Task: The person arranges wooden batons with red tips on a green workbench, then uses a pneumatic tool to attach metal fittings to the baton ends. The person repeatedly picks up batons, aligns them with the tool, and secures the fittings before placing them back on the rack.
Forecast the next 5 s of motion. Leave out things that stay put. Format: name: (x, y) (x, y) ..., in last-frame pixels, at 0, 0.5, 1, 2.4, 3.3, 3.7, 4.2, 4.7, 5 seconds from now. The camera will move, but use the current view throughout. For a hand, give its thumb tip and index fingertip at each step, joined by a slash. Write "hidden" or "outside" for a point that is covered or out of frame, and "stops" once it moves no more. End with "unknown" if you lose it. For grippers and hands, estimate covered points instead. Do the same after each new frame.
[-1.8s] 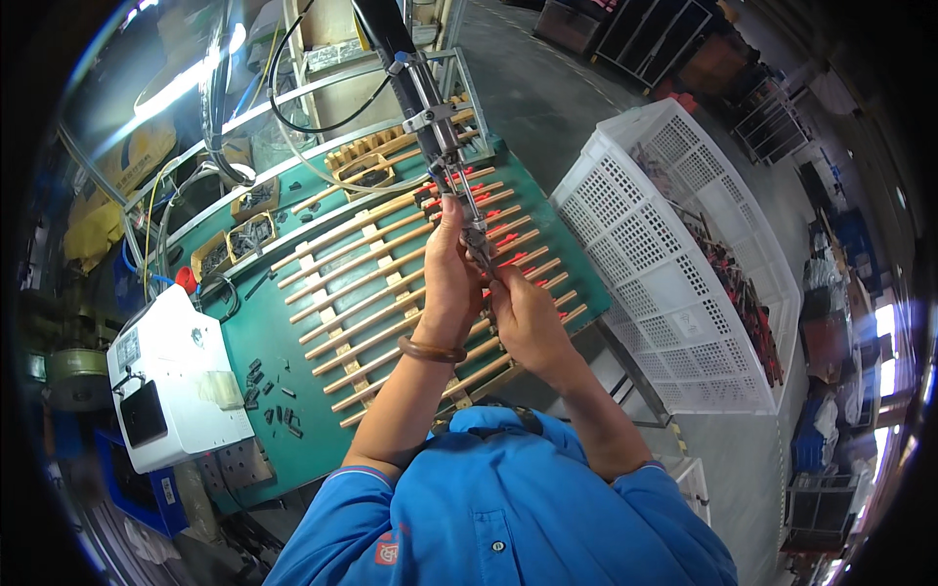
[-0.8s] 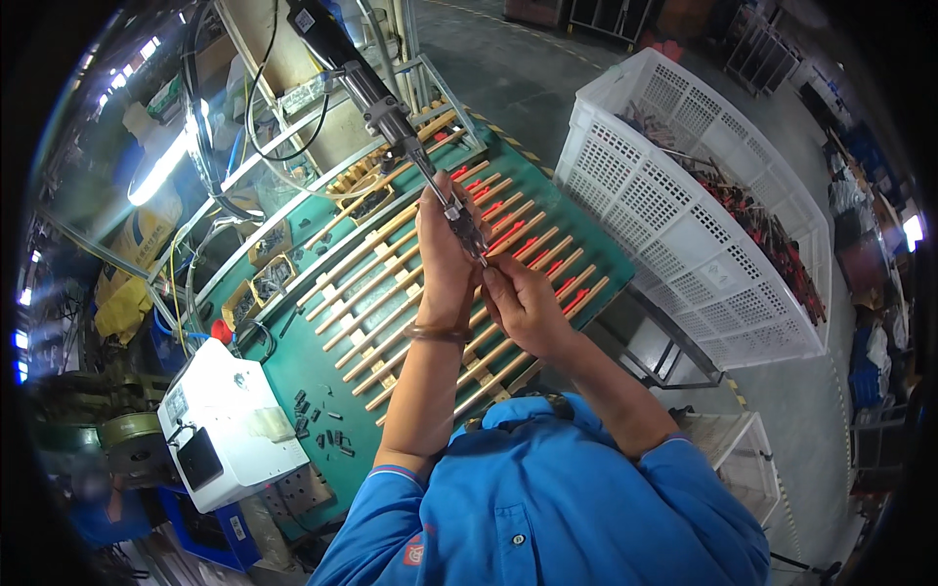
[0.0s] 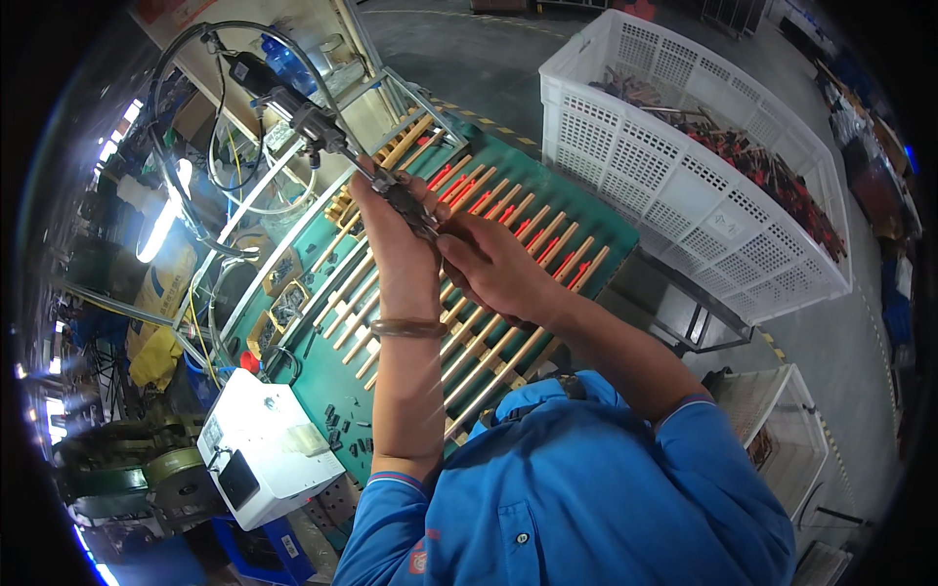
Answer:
black and silver pneumatic screw gun: (305, 117) (313, 109) (301, 114) (302, 105) (300, 118) (299, 123) (306, 143) (314, 156) (314, 163)
red-handled screwdriver: (472, 286) (475, 306) hidden hidden (483, 221) (543, 199) (505, 167) (454, 164) (459, 167)
left hand: (351, 165)/(404, 184) (344, 157)/(395, 170) (323, 153)/(383, 162) (322, 138)/(380, 142) (334, 150)/(391, 161) (352, 168)/(380, 169) (365, 187)/(382, 182) (368, 206)/(389, 209) (371, 209)/(387, 210)
right hand: (441, 241)/(439, 251) (426, 224)/(419, 232) (422, 223)/(410, 177) (444, 212)/(438, 184) (451, 222)/(449, 204) (474, 205)/(475, 198) (449, 208)/(451, 210) (434, 232)/(433, 229) (436, 235)/(432, 232)

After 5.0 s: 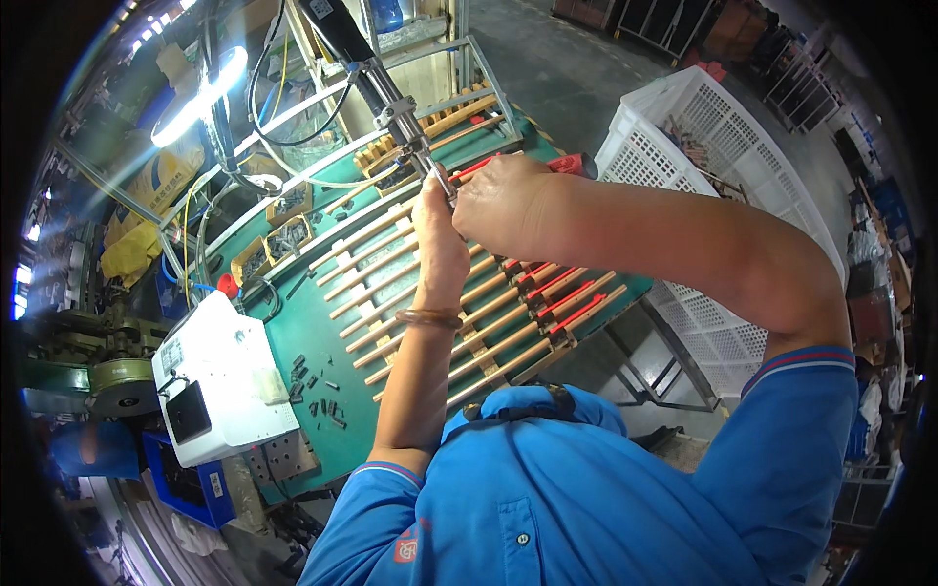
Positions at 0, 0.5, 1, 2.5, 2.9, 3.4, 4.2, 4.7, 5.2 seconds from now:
black and silver pneumatic screw gun: (390, 103) (404, 112) (391, 133) (399, 133) (401, 138) (397, 147) (401, 147) (410, 145) (461, 107)
red-handled screwdriver: (551, 170) (526, 228) (511, 286) (524, 303) (520, 300) hidden hidden hidden (536, 284)
left hand: (432, 173)/(448, 180) (440, 189)/(463, 206) (431, 205)/(455, 227) (438, 210)/(468, 234) (439, 212)/(460, 234) (435, 219)/(456, 242) (447, 221)/(473, 241) (466, 218)/(489, 237) (536, 168)/(542, 199)
right hand: (503, 228)/(498, 222) (504, 243)/(513, 245) (466, 265)/(472, 267) (485, 285)/(497, 269) (485, 287)/(499, 278) (485, 301)/(485, 307) (483, 283)/(480, 289) (501, 271)/(495, 285) (567, 218)/(540, 236)

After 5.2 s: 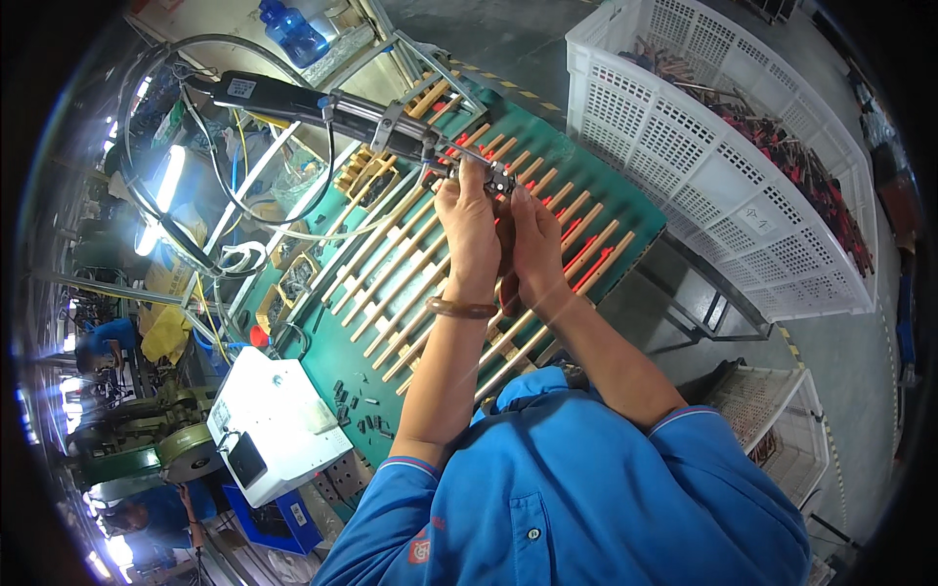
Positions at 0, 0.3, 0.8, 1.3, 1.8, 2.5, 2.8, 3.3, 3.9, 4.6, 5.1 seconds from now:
black and silver pneumatic screw gun: (366, 122) (375, 114) (368, 144) (321, 145) (319, 160) (306, 155) (298, 147) (297, 155) (277, 167) (266, 178) (248, 194)
red-handled screwdriver: (509, 267) (507, 267) (492, 286) (496, 279) (490, 280) (495, 282) (492, 283) hidden hidden hidden hidden
left hand: (465, 150)/(487, 177) (470, 147)/(489, 176) (453, 175)/(471, 198) (397, 191)/(417, 204) (394, 210)/(421, 215) (365, 221)/(410, 228) (360, 212)/(403, 212) (367, 209)/(401, 224) (343, 230)/(371, 231) (332, 234)/(365, 238) (298, 228)/(342, 225)
right hand: (521, 188)/(499, 215) (530, 183)/(506, 218) (512, 204)/(485, 234) (482, 212)/(471, 235) (439, 249)/(451, 253) (438, 268)/(449, 266) (439, 275)/(453, 267) (443, 269)/(458, 271) (423, 277)/(431, 270) (407, 285)/(413, 285) (409, 266)/(404, 256)

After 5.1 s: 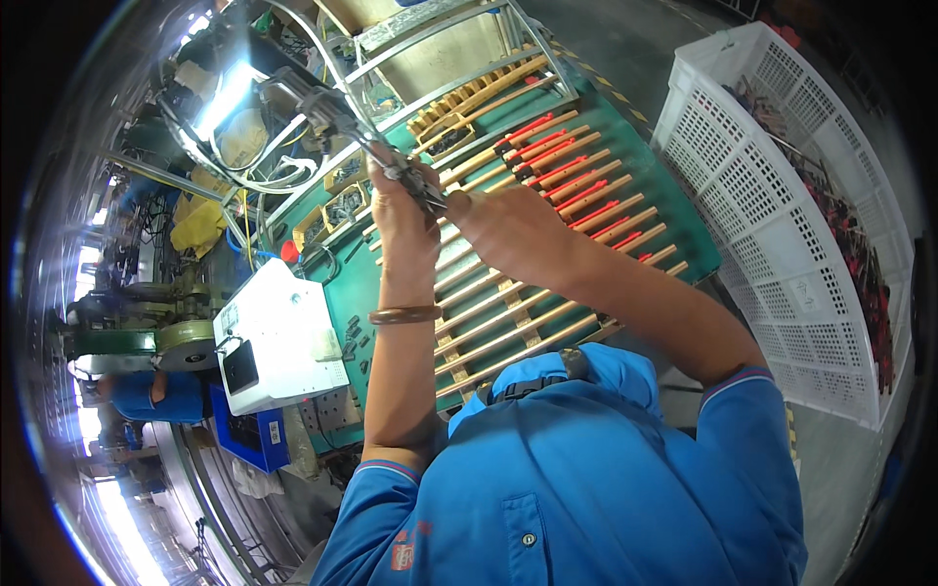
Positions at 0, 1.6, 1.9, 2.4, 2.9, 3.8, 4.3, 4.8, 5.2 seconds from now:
black and silver pneumatic screw gun: (322, 105) (349, 39) (340, 40) (341, 39) (345, 65) (326, 81) (336, 77) (347, 88) (332, 89)
left hand: (365, 152)/(410, 162) (380, 85)/(420, 93) (365, 77)/(429, 89) (367, 88)/(423, 93) (374, 107)/(429, 124) (356, 145)/(424, 148) (371, 142)/(437, 147) (393, 154)/(450, 159) (385, 151)/(450, 154)
right hand: (465, 222)/(463, 211) (460, 159)/(467, 165) (458, 154)/(461, 163) (448, 145)/(462, 170) (453, 183)/(457, 179) (439, 209)/(448, 203) (455, 221)/(469, 224) (464, 218)/(473, 217) (473, 219)/(486, 216)

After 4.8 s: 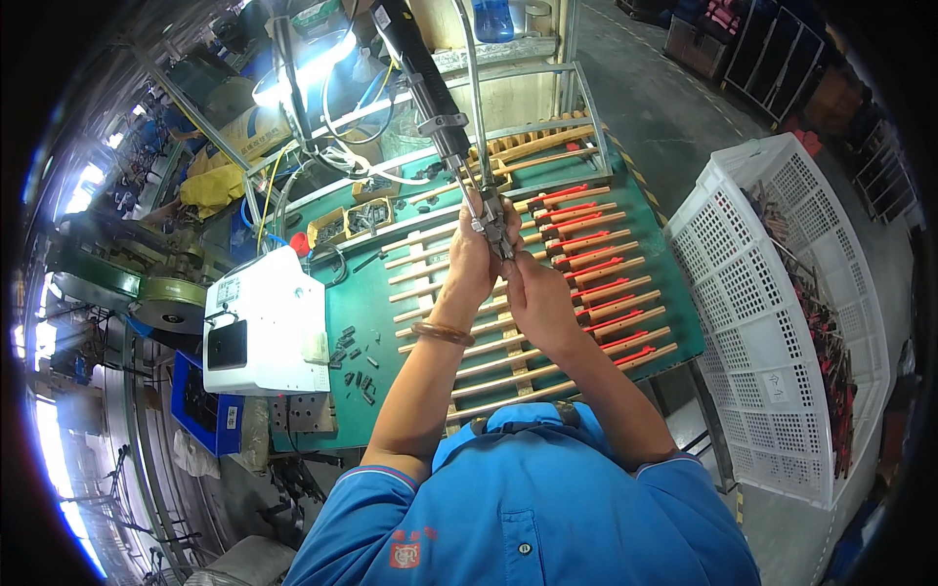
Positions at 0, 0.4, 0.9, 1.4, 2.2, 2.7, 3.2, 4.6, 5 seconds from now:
black and silver pneumatic screw gun: (437, 111) (430, 109) (450, 125) (414, 166) (436, 161) (414, 174) (354, 196) (331, 230) (329, 231)
red-handled screwdriver: hidden hidden hidden (457, 309) (429, 317) (394, 330) (501, 345) (326, 314) (326, 314)
left hand: (462, 190)/(508, 210) (462, 186)/(514, 207) (436, 211)/(484, 240) (388, 270)/(447, 284) (421, 315)/(453, 314) (399, 335)/(423, 336) (308, 334)/(328, 340) (282, 350)/(288, 356) (302, 348)/(305, 358)
right hand: (507, 266)/(514, 267) (517, 270)/(528, 270) (528, 311)/(531, 309) (448, 215)/(451, 242) (474, 209)/(466, 244) (447, 228)/(437, 259) (489, 292)/(488, 312) (384, 311)/(380, 313) (360, 163)/(373, 146)

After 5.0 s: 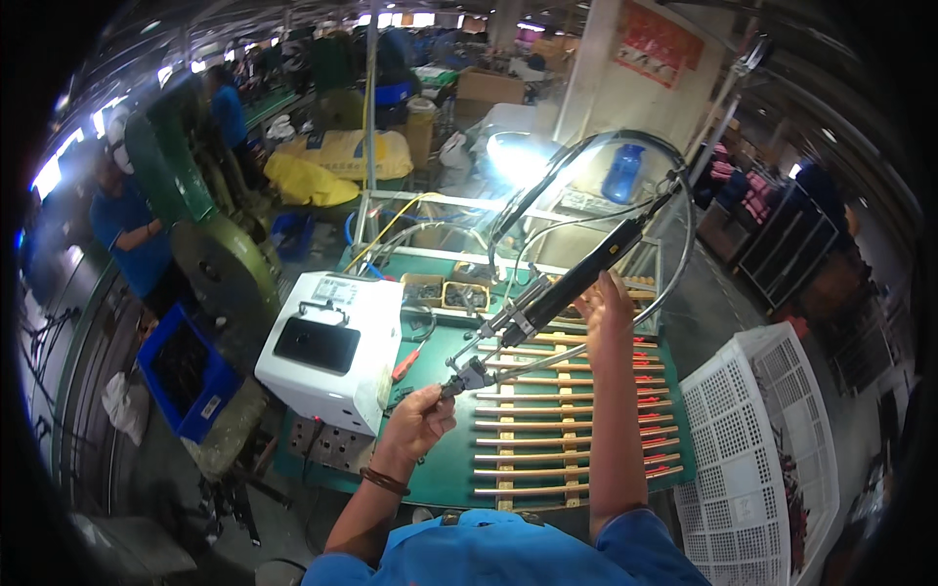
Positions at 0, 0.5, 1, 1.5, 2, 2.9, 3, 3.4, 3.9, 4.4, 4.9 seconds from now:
black and silver pneumatic screw gun: (545, 305) (529, 291) (450, 295) (508, 307) (536, 328) (521, 327) (519, 327) (512, 332) (508, 337) (512, 338) (517, 337)
left hand: (436, 387)/(439, 397) (440, 390)/(447, 403) (329, 391)/(350, 384) (363, 411)/(374, 412) (393, 446)/(390, 439) (396, 392)/(408, 409) (395, 394)/(408, 410) (391, 404)/(404, 415) (391, 402)/(404, 405) (393, 405)/(402, 413) (391, 397)/(396, 402)
right hand: (605, 273)/(597, 263) (567, 212)/(562, 214) (508, 216)/(508, 196) (565, 235)/(556, 210) (583, 266)/(583, 233) (584, 263)/(590, 228) (584, 266)/(591, 227) (574, 267)/(581, 229) (577, 278)/(585, 238) (579, 276)/(581, 241) (587, 276)/(595, 244)

